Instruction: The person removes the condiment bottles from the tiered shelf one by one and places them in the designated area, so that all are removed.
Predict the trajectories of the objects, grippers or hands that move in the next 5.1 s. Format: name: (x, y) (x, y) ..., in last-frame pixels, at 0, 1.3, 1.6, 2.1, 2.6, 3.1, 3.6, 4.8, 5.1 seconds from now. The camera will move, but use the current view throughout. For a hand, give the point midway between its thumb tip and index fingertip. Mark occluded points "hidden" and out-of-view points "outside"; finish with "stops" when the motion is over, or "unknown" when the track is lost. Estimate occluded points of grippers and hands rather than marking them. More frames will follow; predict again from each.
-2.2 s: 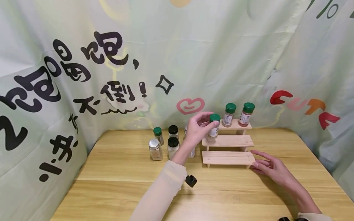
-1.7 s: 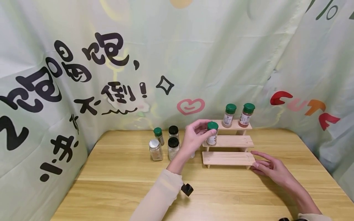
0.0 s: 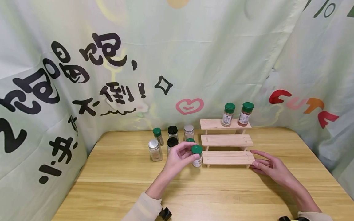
green-capped spice bottle with pale contents: (197, 156) (194, 166) stops
left hand: (201, 151) (197, 161) (197, 162) (197, 162) (198, 160) (201, 153) (212, 142) (230, 112) (230, 109)

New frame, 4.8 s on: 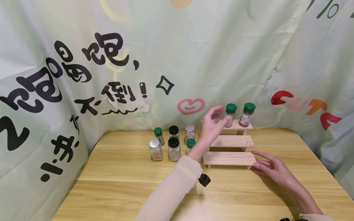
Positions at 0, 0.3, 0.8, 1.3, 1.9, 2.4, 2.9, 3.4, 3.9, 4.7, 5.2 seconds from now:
green-capped spice bottle with tan contents: (230, 115) (230, 115) (229, 115) (230, 115) (229, 116) (227, 117) (223, 119) (217, 123) (208, 129) (193, 141) (185, 146)
left hand: (231, 112) (232, 110) (234, 109) (236, 106) (236, 107) (234, 109) (229, 111) (221, 115) (211, 120) (195, 133) (187, 139)

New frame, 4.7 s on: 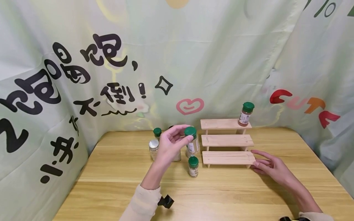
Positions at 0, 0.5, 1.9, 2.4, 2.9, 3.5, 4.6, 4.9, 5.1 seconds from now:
green-capped spice bottle with tan contents: (192, 141) (184, 146) (175, 162) stops
left hand: (194, 133) (186, 139) (176, 158) (177, 160) (177, 162) (178, 162) (197, 149) (206, 145) (212, 144)

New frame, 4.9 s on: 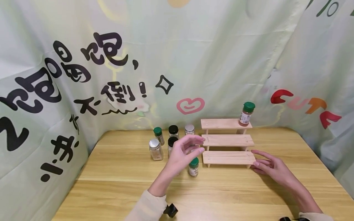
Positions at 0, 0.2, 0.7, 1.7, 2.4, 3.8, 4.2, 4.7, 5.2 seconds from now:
left hand: (206, 145) (212, 143) (224, 135) (241, 118) (251, 106) (255, 107) (256, 105) (255, 110) (254, 113)

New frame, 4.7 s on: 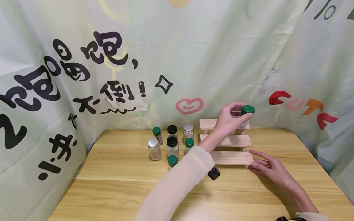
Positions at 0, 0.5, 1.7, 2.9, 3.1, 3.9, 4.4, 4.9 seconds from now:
green-capped spice bottle with red contents: (245, 118) (244, 121) (221, 137) (176, 153) (167, 155) (153, 161) (154, 166) (154, 167)
left hand: (253, 111) (252, 113) (227, 128) (178, 147) (168, 150) (153, 157) (155, 162) (155, 164)

